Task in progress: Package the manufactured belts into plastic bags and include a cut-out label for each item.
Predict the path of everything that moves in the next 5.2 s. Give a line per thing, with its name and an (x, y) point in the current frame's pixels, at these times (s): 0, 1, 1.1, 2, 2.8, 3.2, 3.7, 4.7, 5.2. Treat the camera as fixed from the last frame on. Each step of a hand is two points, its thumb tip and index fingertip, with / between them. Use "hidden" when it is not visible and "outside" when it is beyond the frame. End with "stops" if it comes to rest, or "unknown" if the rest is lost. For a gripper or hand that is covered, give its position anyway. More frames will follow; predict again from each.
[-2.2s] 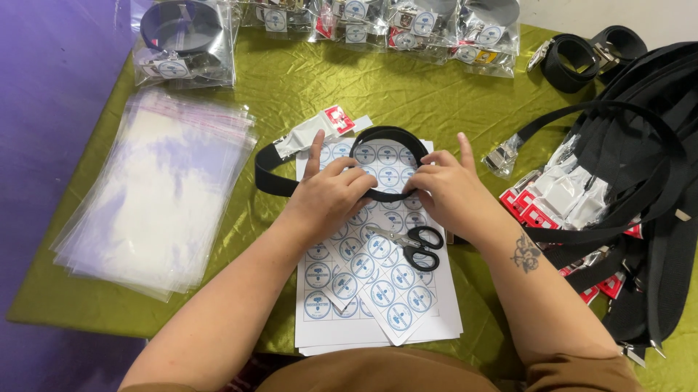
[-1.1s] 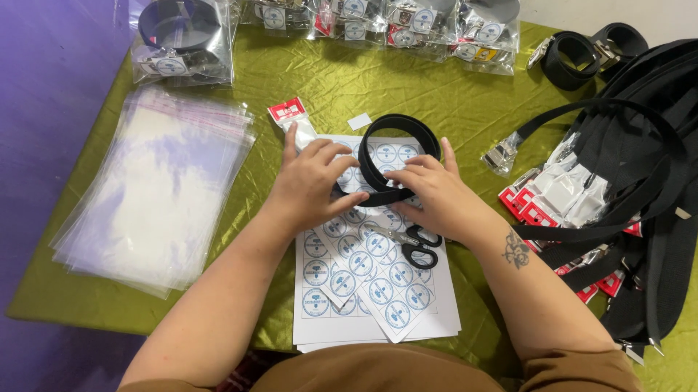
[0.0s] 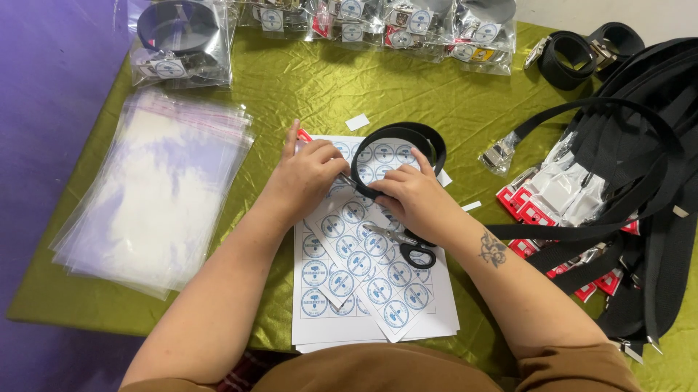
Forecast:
black belt with silver buckle and red tag: (393, 161) (396, 164) (401, 165) (368, 166) (382, 166) (376, 159) stops
left hand: (340, 172)/(343, 173) (315, 157)/(319, 160) (320, 162)/(325, 166) (330, 190)/(340, 174) (331, 188)/(349, 166) (326, 183)/(339, 156) (344, 198)/(355, 146) (238, 144)/(202, 119) (223, 135)/(205, 127)
right hand: (377, 199)/(374, 187) (413, 200)/(408, 192) (419, 205)/(417, 195) (388, 208)/(384, 197) (381, 212)/(379, 186) (399, 185)/(393, 179) (410, 176)/(400, 177) (381, 183)/(377, 168) (374, 184)/(377, 169)

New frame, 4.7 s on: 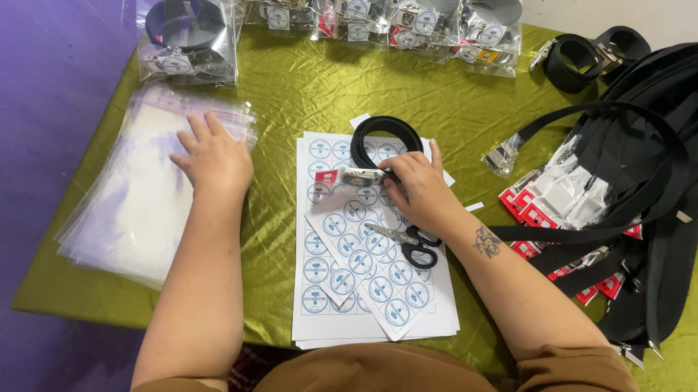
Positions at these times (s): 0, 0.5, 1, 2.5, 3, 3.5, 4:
clear plastic bag: (159, 189) (159, 188) (156, 184) (299, 110) (302, 109) (321, 112) (318, 113)
left hand: (243, 142)/(207, 116) (228, 133)/(211, 124) (209, 125)/(202, 120) (315, 150)/(327, 133) (317, 148)/(318, 121) (332, 159)/(338, 128) (313, 146)/(327, 127)

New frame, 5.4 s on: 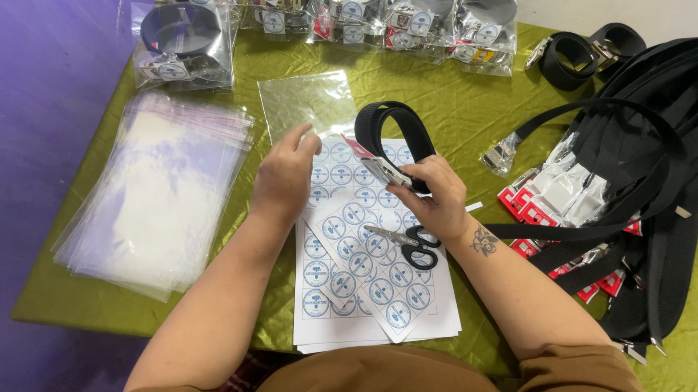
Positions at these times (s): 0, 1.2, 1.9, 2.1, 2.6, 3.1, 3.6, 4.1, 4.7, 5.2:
black belt with silver buckle and red tag: (390, 145) (381, 151) (378, 156) (377, 156) (374, 152) (378, 143) (371, 152) (353, 149) (341, 159) (357, 148)
clear plastic bag: (308, 120) (312, 94) (322, 95) (324, 94) (329, 98) (337, 110) (329, 117) (328, 121) (320, 128) (371, 170)
left hand: (305, 151)/(315, 150) (324, 154)/(344, 126) (339, 168)/(361, 137) (347, 174)/(373, 144) (357, 180)/(382, 152) (401, 235)/(422, 203) (361, 165)/(358, 140) (342, 156)/(345, 139) (272, 146)/(316, 117) (303, 155)/(369, 149)
right hand: (385, 182)/(398, 168) (372, 182)/(381, 171) (367, 186)/(376, 175) (367, 187)/(376, 176) (367, 185)/(380, 176) (379, 176)/(394, 168) (362, 189)/(377, 173) (363, 195)/(362, 171) (360, 201)/(357, 190) (373, 190)/(369, 172)

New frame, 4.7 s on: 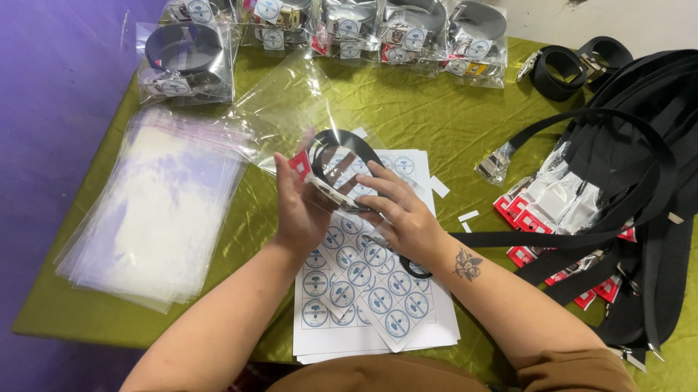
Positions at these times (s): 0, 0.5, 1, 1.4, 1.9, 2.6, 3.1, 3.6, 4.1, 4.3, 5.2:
black belt with silver buckle and red tag: (339, 169) (355, 158) (350, 167) (355, 162) (353, 169) (359, 171) (337, 138) stops
clear plastic bag: (318, 139) (368, 180) (361, 191) (373, 189) (377, 196) (388, 193) (368, 141) (374, 136) stops
black-handled scissors: (407, 259) (407, 259) (407, 259) (407, 259) (407, 259) (407, 259) (407, 259) (409, 239) (414, 201) (419, 196) (433, 202)
left hand: (272, 157)/(315, 129) (303, 166)/(367, 159) (283, 163)/(347, 144) (289, 164)/(361, 156) (294, 167)/(370, 166) (315, 146)/(301, 111) (340, 163)/(335, 131) (380, 273)/(364, 229) (364, 244)/(350, 200) (357, 237)/(352, 200) (354, 211)/(354, 204)
right hand: (358, 210)/(355, 199) (371, 199)/(367, 181) (353, 218)/(357, 194) (368, 203)/(372, 187) (362, 212)/(364, 197) (370, 200)/(376, 194) (471, 138)/(474, 115) (423, 248)/(427, 230) (427, 223)/(428, 210) (425, 218)/(421, 205) (423, 228)/(428, 210)

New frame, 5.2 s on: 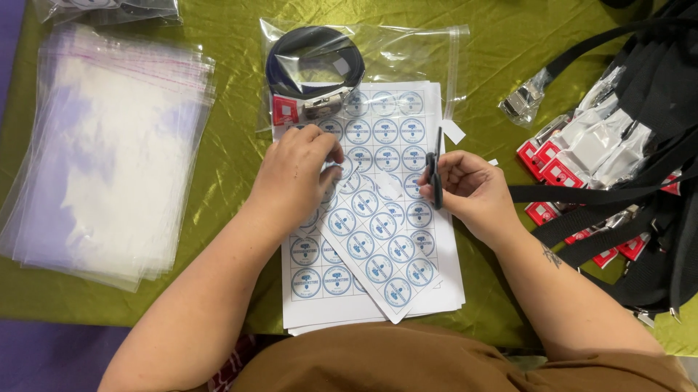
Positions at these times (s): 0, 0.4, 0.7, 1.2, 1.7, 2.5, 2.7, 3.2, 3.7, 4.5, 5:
black-handled scissors: (435, 171) (437, 172) (432, 174) (434, 180) (473, 156) (437, 170) (417, 192) (400, 219) (396, 217) (393, 215) (392, 209)
small strip of round blue labels: (341, 175) (339, 177) (338, 177) (355, 180) (391, 175) (375, 183) (359, 149) (361, 161) (367, 174) (367, 172) (364, 169)
left hand: (336, 171)/(336, 163) (334, 162)/(332, 153) (340, 173)/(325, 145) (358, 166)/(363, 160) (383, 187)/(380, 182) (377, 177)/(375, 171) (355, 147)/(350, 149) (356, 156)/(352, 160) (363, 168)/(361, 177) (364, 168)/(363, 174) (361, 164)/(360, 171)
right hand: (420, 193)/(428, 169) (416, 188)/(427, 168) (411, 189)/(421, 168) (405, 191)/(422, 172) (429, 165)/(448, 155) (407, 181)/(425, 168) (390, 212)/(405, 194) (401, 254)/(385, 234) (390, 251)/(383, 234) (382, 245)/(385, 232) (382, 238)/(392, 231)

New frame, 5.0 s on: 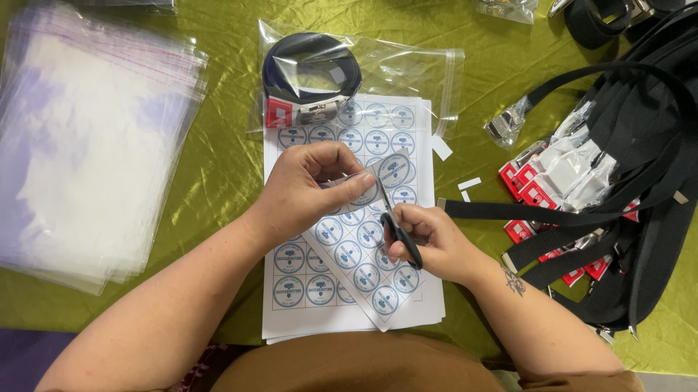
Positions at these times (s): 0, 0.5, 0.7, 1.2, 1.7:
small strip of round blue labels: (370, 181) (368, 181) (368, 181) (371, 191) (365, 195)
left hand: (369, 175)/(366, 182) (368, 177)/(365, 179) (369, 178)/(365, 182) (372, 190)/(369, 193) (370, 196)/(376, 173)

